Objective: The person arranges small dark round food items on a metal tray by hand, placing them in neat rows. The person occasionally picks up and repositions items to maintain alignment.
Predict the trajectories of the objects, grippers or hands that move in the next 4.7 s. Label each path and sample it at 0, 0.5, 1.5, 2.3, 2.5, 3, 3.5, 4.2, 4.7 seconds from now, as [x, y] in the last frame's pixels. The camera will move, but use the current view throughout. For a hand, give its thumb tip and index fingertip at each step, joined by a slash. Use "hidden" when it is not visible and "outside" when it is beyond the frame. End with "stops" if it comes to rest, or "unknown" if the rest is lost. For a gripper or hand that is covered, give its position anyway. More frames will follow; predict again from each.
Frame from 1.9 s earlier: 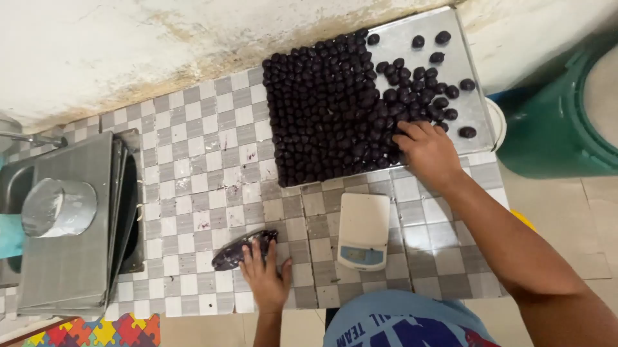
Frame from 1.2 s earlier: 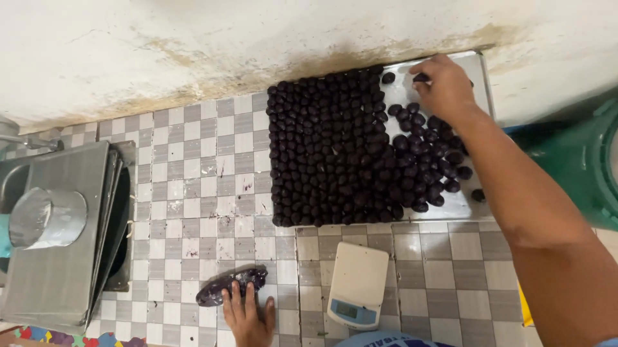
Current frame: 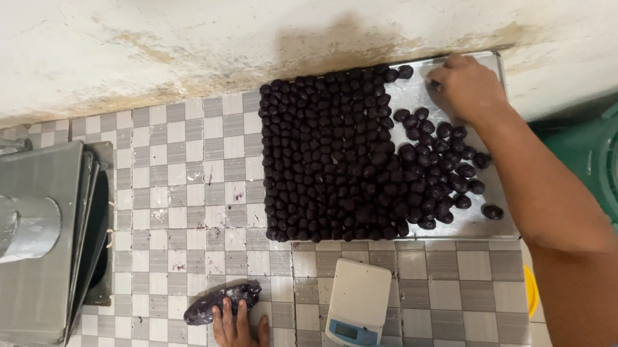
dark purple dough ball: [435, 86] [418, 68] stops
dark purple dough ball: hidden hidden [451, 76] [446, 63] stops
dark purple dough ball: hidden hidden hidden hidden hidden [430, 103] [439, 89] [496, 56] [497, 54]
left hand: [264, 316]/[243, 302] [263, 315]/[242, 302] [414, 129]/[419, 99] [429, 135]/[440, 118] [426, 133]/[435, 124] [420, 113]/[431, 94] [429, 99]/[437, 75] [405, 81]/[409, 78] [421, 139]/[441, 131]
right hand: [432, 90]/[430, 81] [422, 80]/[417, 55] [448, 91]/[444, 61] [457, 78]/[449, 55] [480, 130]/[457, 115] [472, 74]/[468, 55] [454, 80]/[453, 61] [486, 87]/[504, 46] [487, 171]/[484, 154]

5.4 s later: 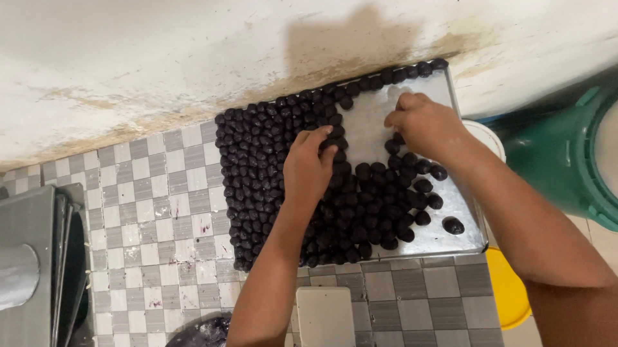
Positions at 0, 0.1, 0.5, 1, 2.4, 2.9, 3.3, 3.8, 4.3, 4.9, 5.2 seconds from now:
dark purple dough ball: hidden hidden [406, 115] [378, 101] [388, 87] [389, 90] [389, 90] hidden hidden hidden hidden
left hand: [334, 148]/[330, 129] [339, 149]/[337, 130] [390, 147]/[393, 140] [386, 149]/[390, 138] [382, 97]/[376, 92] [255, 253]/[249, 239] [227, 318]/[221, 310] [242, 282]/[238, 269] [253, 309]/[251, 298] outside outside/[299, 338]
right hand: [396, 129]/[394, 128] [403, 131]/[398, 123] [405, 145]/[396, 128] [382, 112]/[380, 98] [390, 97]/[390, 86] [429, 179]/[400, 154] [435, 137]/[420, 130] [427, 103]/[430, 74] [388, 171]/[357, 153] [375, 177]/[361, 160] [415, 117]/[394, 108]

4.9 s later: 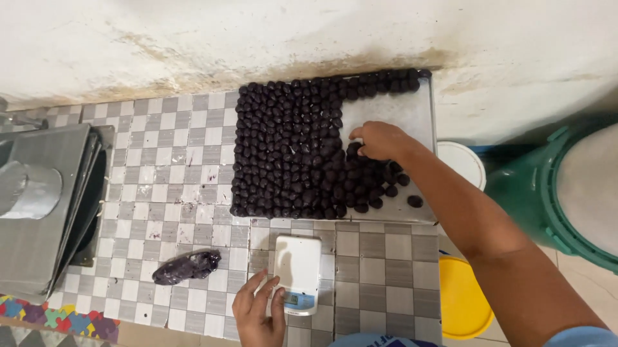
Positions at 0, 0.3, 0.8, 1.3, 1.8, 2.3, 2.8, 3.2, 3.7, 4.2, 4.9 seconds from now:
left hand: [282, 289]/[277, 280] [276, 271]/[274, 263] [274, 250]/[274, 240] [273, 250]/[273, 240] [281, 241]/[280, 232] [316, 196]/[317, 177] [365, 150]/[365, 152] [356, 149]/[359, 148] [356, 121]/[359, 107] [379, 118]/[377, 100] [367, 123]/[364, 110]
right hand: [361, 153]/[352, 139] [399, 109]/[384, 101] [435, 91]/[437, 76] [430, 93]/[438, 88] [395, 162]/[396, 144] [398, 168]/[393, 150] [401, 164]/[391, 155] [352, 109]/[341, 104] [368, 120]/[361, 107] [404, 115]/[400, 103] [388, 109]/[393, 97]

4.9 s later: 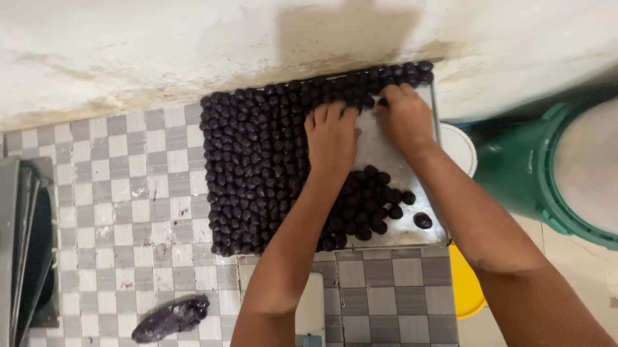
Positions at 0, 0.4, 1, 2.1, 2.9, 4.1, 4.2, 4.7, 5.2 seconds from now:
dark purple dough ball: hidden hidden hidden [403, 113] [406, 96] hidden hidden hidden hidden
dark purple dough ball: hidden hidden hidden hidden hidden [405, 246] [401, 258] [439, 212] [429, 98]
left hand: [357, 132]/[352, 119] [378, 182]/[371, 168] [369, 190]/[363, 180] [372, 149]/[366, 121] [402, 212]/[407, 185] [380, 234]/[381, 228] [376, 244]/[377, 240] [380, 265]/[380, 253] [357, 241]/[359, 229]
right hand: [378, 110]/[383, 96] [381, 178]/[376, 161] [371, 200]/[375, 183] [403, 125]/[405, 103] [419, 118]/[420, 98] [414, 266]/[415, 236] [410, 272]/[405, 246] [435, 216]/[439, 199] [429, 104]/[431, 91]

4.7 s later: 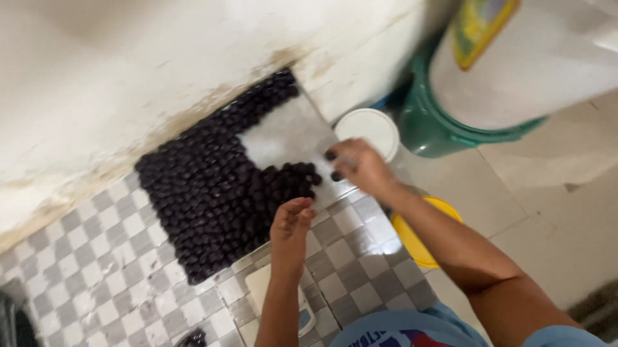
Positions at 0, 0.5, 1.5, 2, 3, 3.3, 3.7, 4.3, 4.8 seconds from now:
dark purple dough ball: [330, 155] [302, 86] [290, 83] stops
left hand: [305, 212]/[304, 205] [283, 205]/[283, 197] [311, 173]/[297, 151] [269, 152]/[260, 137] [235, 221]/[196, 210] [240, 222]/[203, 209] [259, 227]/[222, 212] [263, 237]/[250, 222] [260, 248]/[246, 233]
right hand: [336, 162]/[331, 148] [306, 92]/[303, 82] [341, 201]/[326, 181] [316, 173]/[302, 161] [271, 129]/[267, 115] [268, 131]/[254, 116] [317, 190]/[292, 165] [310, 156]/[306, 148] [278, 122]/[274, 110]

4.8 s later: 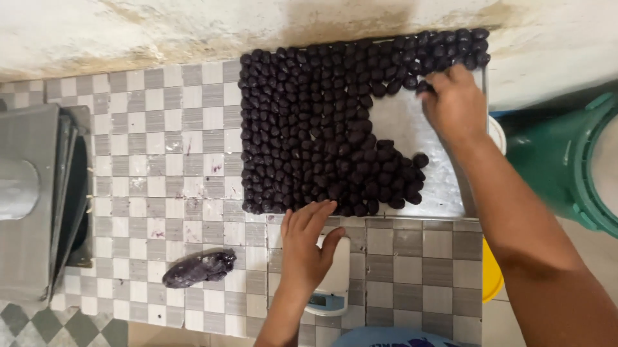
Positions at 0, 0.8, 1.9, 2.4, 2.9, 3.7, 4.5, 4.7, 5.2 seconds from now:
dark purple dough ball: hidden hidden [403, 141] [461, 81] stops
left hand: [341, 228]/[335, 206] [387, 167]/[394, 154] [390, 146]/[391, 137] [370, 175]/[369, 152] [370, 177]/[362, 161] [347, 165]/[342, 146] [347, 169]/[339, 153] [348, 171]/[341, 149] [340, 166]/[327, 155]
right hand: [423, 95]/[429, 77] [424, 182]/[423, 165] [397, 151]/[395, 128] [469, 87]/[465, 67] [377, 155]/[366, 135] [366, 132]/[364, 131] [376, 116]/[374, 99] [374, 105]/[374, 94] [350, 170]/[334, 141]

